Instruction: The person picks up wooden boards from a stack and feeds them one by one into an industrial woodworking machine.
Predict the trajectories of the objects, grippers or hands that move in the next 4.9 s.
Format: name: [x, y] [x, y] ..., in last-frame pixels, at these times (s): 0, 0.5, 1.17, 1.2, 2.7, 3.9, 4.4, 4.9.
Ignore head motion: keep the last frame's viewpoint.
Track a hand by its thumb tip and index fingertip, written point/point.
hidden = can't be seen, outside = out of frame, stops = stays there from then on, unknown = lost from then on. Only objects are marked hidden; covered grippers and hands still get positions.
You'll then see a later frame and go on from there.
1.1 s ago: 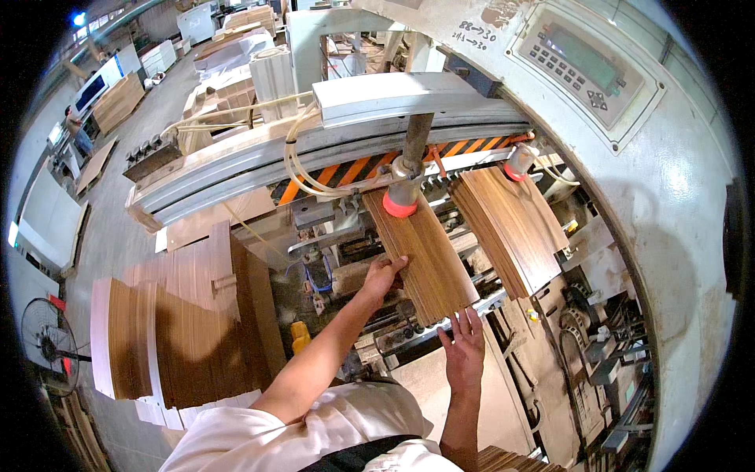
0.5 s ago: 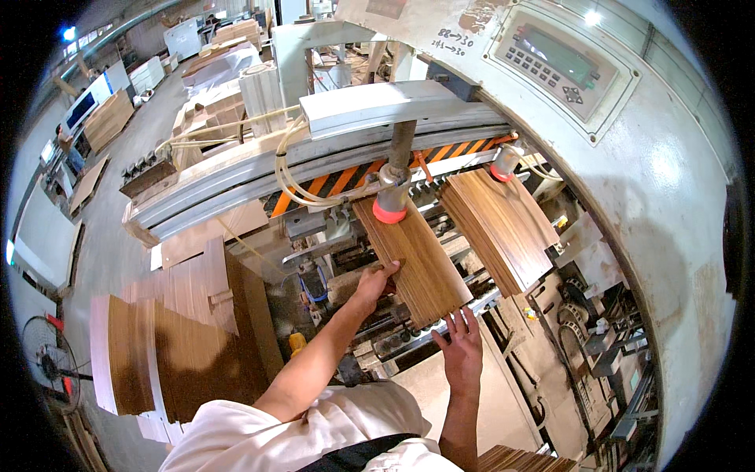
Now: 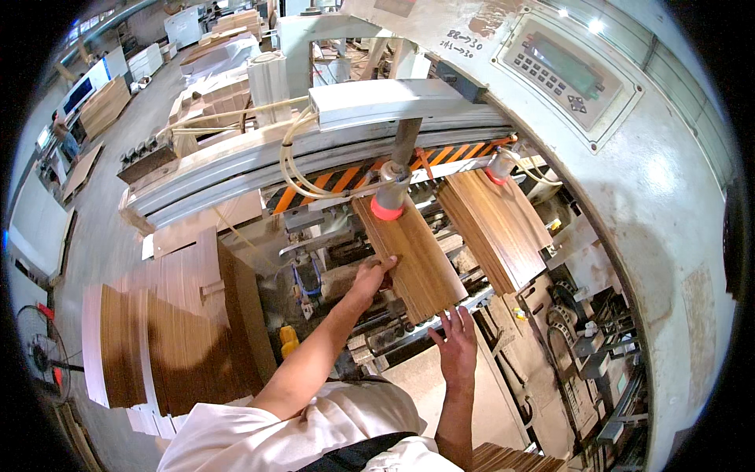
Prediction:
brown wood-grain board: hidden hidden hidden hidden hidden hidden [480, 309] [531, 323]
left hand: [394, 254]/[394, 266] [400, 294]/[385, 286] [408, 305]/[390, 288] [408, 306]/[390, 290] [414, 327]/[393, 294] stops
right hand: [458, 327]/[463, 307] [460, 293]/[460, 287] [458, 292]/[462, 291] [458, 292]/[462, 291] [459, 292]/[465, 294] [447, 296]/[445, 290] [524, 337]/[514, 327] [576, 373]/[569, 362]

